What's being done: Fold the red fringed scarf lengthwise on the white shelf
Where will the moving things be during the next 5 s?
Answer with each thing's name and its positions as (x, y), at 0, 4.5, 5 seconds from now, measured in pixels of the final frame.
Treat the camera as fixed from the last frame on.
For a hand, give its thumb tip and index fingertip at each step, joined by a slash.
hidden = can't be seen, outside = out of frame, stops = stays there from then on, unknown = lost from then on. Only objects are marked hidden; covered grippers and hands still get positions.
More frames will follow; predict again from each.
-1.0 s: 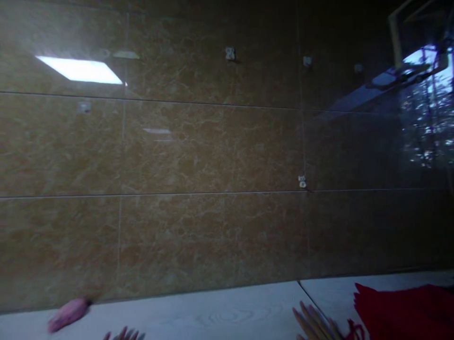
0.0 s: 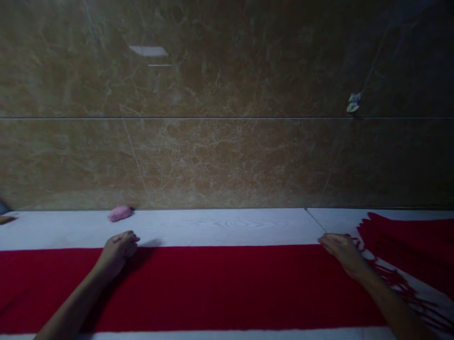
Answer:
long red fringed scarf: (199, 288) (199, 288) (221, 303)
right hand: (315, 237)/(332, 248) (320, 238)/(333, 248) (349, 231)/(366, 250)

